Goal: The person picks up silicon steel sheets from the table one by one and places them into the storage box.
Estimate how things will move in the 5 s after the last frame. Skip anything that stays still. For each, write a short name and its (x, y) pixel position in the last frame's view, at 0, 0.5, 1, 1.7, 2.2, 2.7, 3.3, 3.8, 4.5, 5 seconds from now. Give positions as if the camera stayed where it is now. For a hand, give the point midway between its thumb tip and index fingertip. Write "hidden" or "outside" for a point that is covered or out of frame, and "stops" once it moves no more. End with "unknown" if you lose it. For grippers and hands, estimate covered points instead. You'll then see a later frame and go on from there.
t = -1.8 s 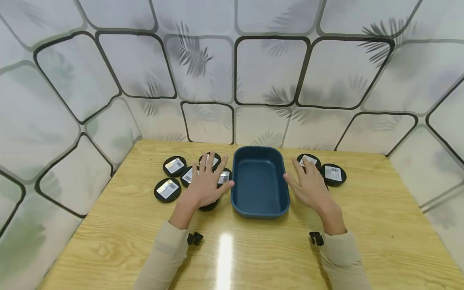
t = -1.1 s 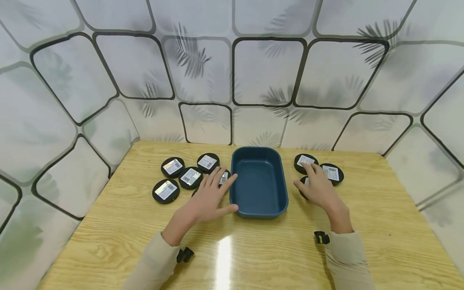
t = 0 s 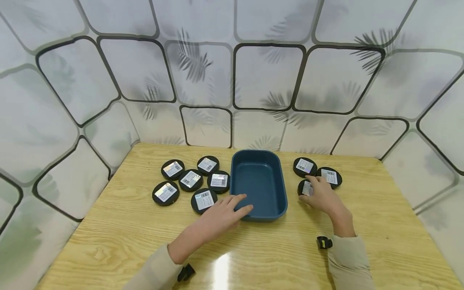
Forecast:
black round disc with white label: (308, 190) (309, 189) (309, 190) (309, 189) (309, 190) (309, 190) (308, 187) (308, 183) (300, 180) (289, 181)
right hand: (302, 186) (304, 188) (304, 189) (306, 189) (306, 189) (306, 189) (306, 186) (306, 181) (298, 179) (285, 181)

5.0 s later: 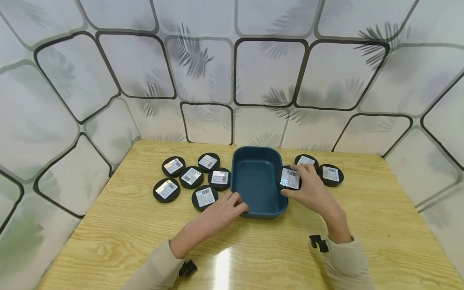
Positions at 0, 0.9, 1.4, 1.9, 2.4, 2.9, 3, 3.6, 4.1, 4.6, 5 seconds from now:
black round disc with white label: (290, 179) (268, 187) (261, 191) (258, 197) (258, 198) (258, 198) (258, 198) (255, 201) (253, 201) stops
right hand: (287, 178) (264, 187) (257, 192) (255, 198) (255, 198) (255, 194) (256, 191) (258, 192) (257, 195) stops

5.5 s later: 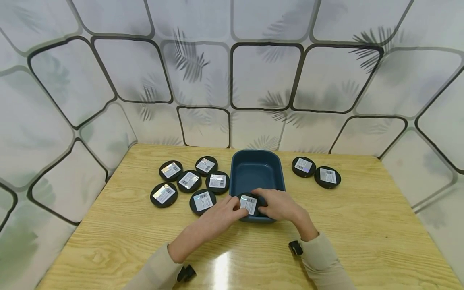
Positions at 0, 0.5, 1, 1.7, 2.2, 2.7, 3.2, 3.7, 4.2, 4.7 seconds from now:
right hand: (254, 200) (253, 200) (253, 197) (267, 180) (299, 164) (322, 163) (326, 168) (324, 172) stops

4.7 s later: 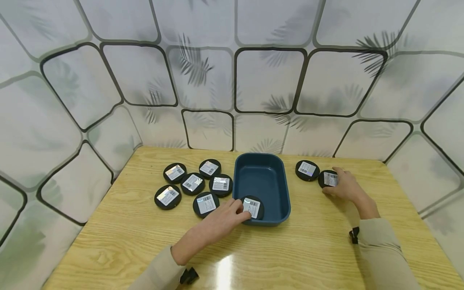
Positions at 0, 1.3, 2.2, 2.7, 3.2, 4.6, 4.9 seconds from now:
black round disc with white label: (330, 180) (326, 180) (295, 174) (278, 175) (265, 172) (254, 177) (253, 176)
right hand: (327, 178) (324, 178) (293, 171) (276, 171) (263, 169) (252, 174) (252, 172)

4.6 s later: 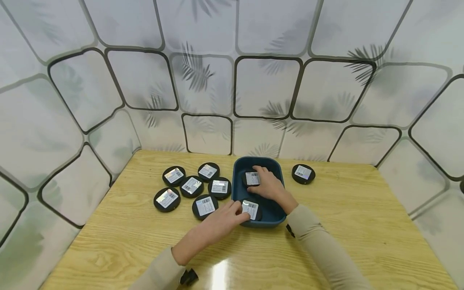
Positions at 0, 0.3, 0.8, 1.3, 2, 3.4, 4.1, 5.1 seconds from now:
right hand: (250, 177) (250, 175) (250, 175) (252, 175) (252, 175) (252, 175) (251, 176) (272, 171)

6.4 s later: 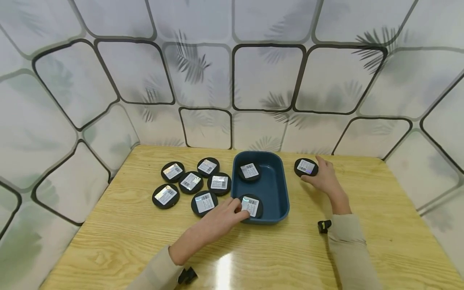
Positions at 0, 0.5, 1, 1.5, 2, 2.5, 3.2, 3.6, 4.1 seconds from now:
right hand: (309, 166) (304, 162) (300, 163) (301, 165) (300, 165) (300, 167) (299, 169) (298, 168) (295, 167)

